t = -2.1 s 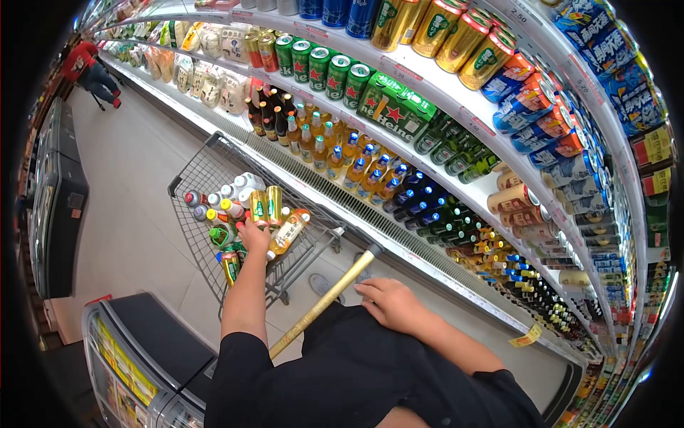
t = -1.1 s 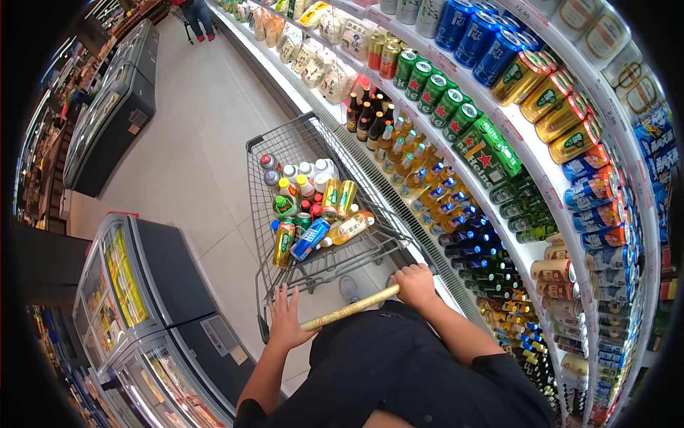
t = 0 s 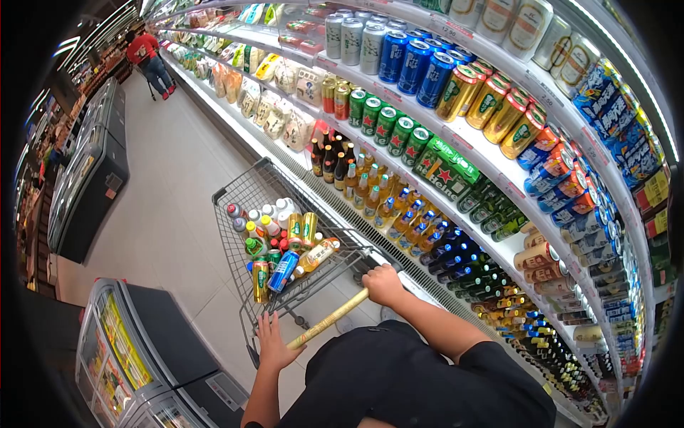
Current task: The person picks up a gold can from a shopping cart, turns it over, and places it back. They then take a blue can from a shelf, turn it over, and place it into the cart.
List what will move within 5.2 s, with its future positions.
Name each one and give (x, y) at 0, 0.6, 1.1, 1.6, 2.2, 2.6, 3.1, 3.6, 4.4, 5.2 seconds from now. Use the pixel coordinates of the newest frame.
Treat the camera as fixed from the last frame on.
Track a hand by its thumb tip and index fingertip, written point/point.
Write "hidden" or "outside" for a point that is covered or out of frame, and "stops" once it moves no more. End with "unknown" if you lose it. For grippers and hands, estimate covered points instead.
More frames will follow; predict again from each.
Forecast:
wire shopping cart: (286, 248) (274, 238) (269, 228) (273, 215) (274, 203) stops
tall blue beer can: (435, 79) (435, 79) (435, 79) (435, 79) (429, 81) (423, 85) (392, 145) (380, 180) (367, 173) (375, 176)
left hand: (305, 347)/(275, 312) (289, 332)/(262, 297) (278, 320)/(252, 286) (271, 311)/(248, 278) (265, 304)/(246, 275) (267, 305)/(247, 275) (314, 217)/(301, 189) (376, 161)/(371, 145) (374, 167)/(354, 140) (390, 172)/(366, 144)
right hand: (370, 285)/(372, 286) (352, 265)/(354, 267) (334, 267)/(335, 249) (402, 116)/(410, 94) (428, 83)/(440, 52) (425, 88)/(425, 56) (398, 139)/(412, 87) (391, 158)/(400, 133) (384, 171)/(381, 150) (388, 175)/(390, 157)

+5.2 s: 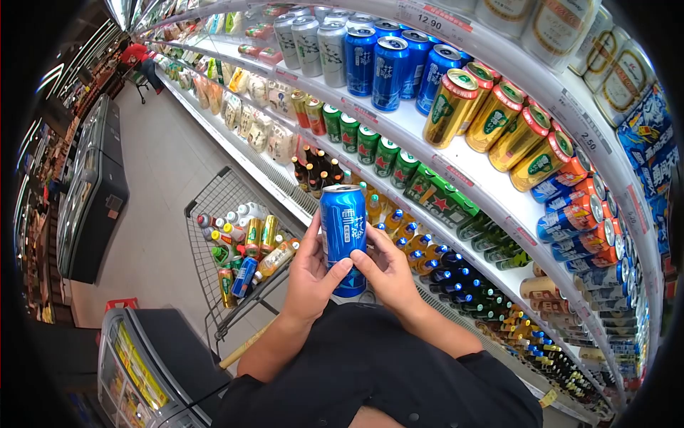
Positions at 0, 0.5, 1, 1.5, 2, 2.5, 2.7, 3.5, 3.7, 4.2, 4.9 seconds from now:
left hand: (350, 260)/(322, 211) (364, 270)/(330, 219) (352, 265)/(345, 227) (345, 261)/(332, 223) (339, 263)/(334, 225) (329, 259)/(339, 227) (333, 259)/(339, 225) (335, 259)/(324, 219) (336, 260)/(337, 223) (352, 264)/(340, 220) (351, 263)/(338, 222)

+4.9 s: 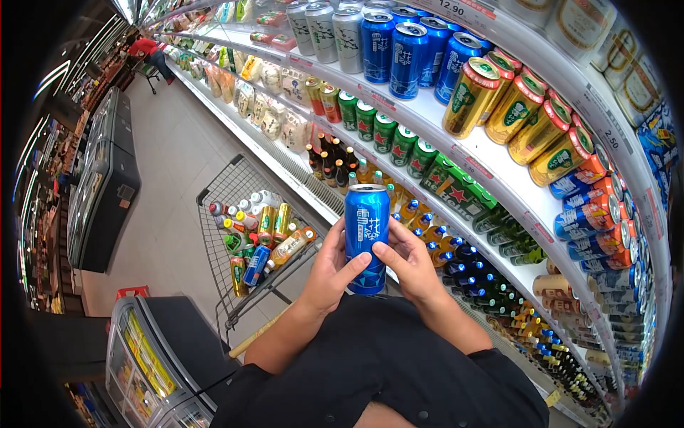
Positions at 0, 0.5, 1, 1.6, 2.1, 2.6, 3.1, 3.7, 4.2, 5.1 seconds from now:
tall blue beer can: (367, 238) (367, 231) (380, 233) (378, 235) (333, 253) (279, 252) (228, 228) (241, 231) (242, 231) (221, 235)
left hand: (369, 255)/(356, 212) (377, 254)/(354, 208) (380, 265)/(355, 215) (381, 266)/(355, 217) (351, 269)/(318, 222) (284, 262)/(270, 243) (230, 228)/(222, 235) (243, 240)/(229, 237) (240, 240)/(227, 237) (257, 262)/(249, 250)
right hand: (374, 247)/(373, 211) (373, 249)/(381, 213) (369, 252)/(377, 221) (368, 255)/(377, 222) (349, 273)/(348, 229) (315, 275)/(304, 240) (320, 289)/(317, 265) (317, 293)/(315, 270) (320, 292)/(317, 270) (383, 63)/(433, 64)

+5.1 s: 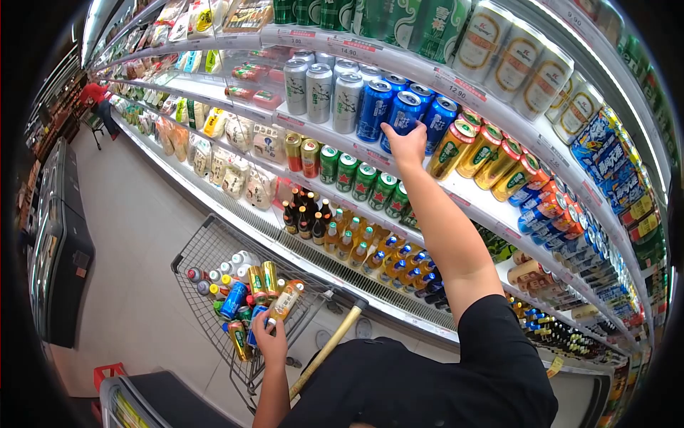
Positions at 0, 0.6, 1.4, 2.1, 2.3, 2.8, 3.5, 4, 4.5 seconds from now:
tall blue beer can: (402, 120) (360, 217) (327, 294) (336, 293) (338, 293) (339, 296) (327, 288) (333, 293) (332, 296)
left hand: (279, 320)/(268, 311) (306, 306)/(295, 287) (325, 304)/(317, 277) (336, 321)/(320, 279) (336, 321)/(320, 279) (339, 321)/(322, 280) (328, 299)/(311, 274) (332, 304)/(318, 278) (322, 305)/(331, 282)
right hand: (382, 126)/(418, 123) (346, 245)/(366, 204) (330, 312)/(328, 278) (340, 325)/(346, 274) (341, 326)/(346, 276) (342, 326)/(346, 276) (332, 329)/(349, 276) (333, 329)/(347, 277) (333, 334)/(345, 279)

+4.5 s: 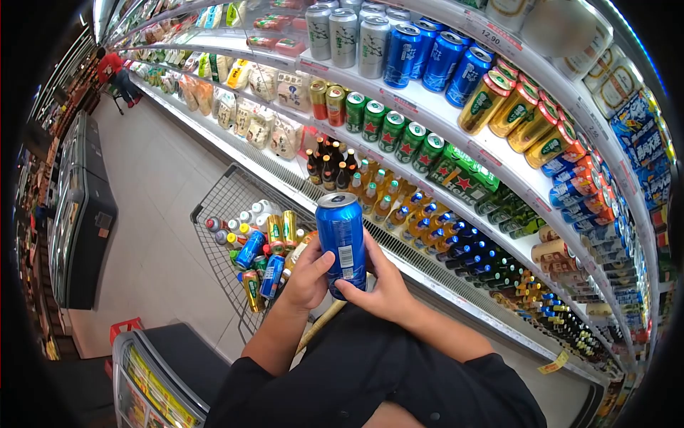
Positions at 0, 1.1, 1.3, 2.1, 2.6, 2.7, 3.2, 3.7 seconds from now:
tall blue beer can: (342, 244) (345, 245) (345, 244) (347, 241) (351, 238) (353, 237) (355, 234) (358, 236)
left hand: (329, 252)/(344, 229) (332, 253)/(342, 226) (334, 250)/(343, 225) (345, 253)/(340, 222) (352, 250)/(339, 218) (353, 250)/(340, 218) (356, 246)/(344, 215) (353, 246)/(347, 217)
right hand: (339, 287)/(359, 226) (344, 281)/(361, 224) (344, 278)/(360, 223) (347, 267)/(362, 218) (353, 264)/(365, 217) (354, 263)/(366, 216) stops

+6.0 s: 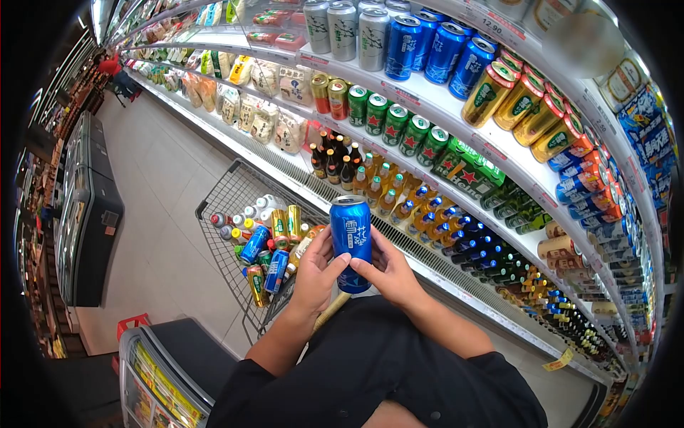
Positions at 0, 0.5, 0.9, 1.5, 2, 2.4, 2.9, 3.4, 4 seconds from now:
tall blue beer can: (352, 244) (350, 242) (350, 241) (348, 232) (359, 227) (353, 231) stops
right hand: (353, 263)/(361, 222) (351, 262)/(359, 221) (353, 260)/(361, 219) (347, 262)/(369, 211) (355, 261)/(376, 212) (354, 266)/(366, 215) (348, 263)/(370, 210) stops

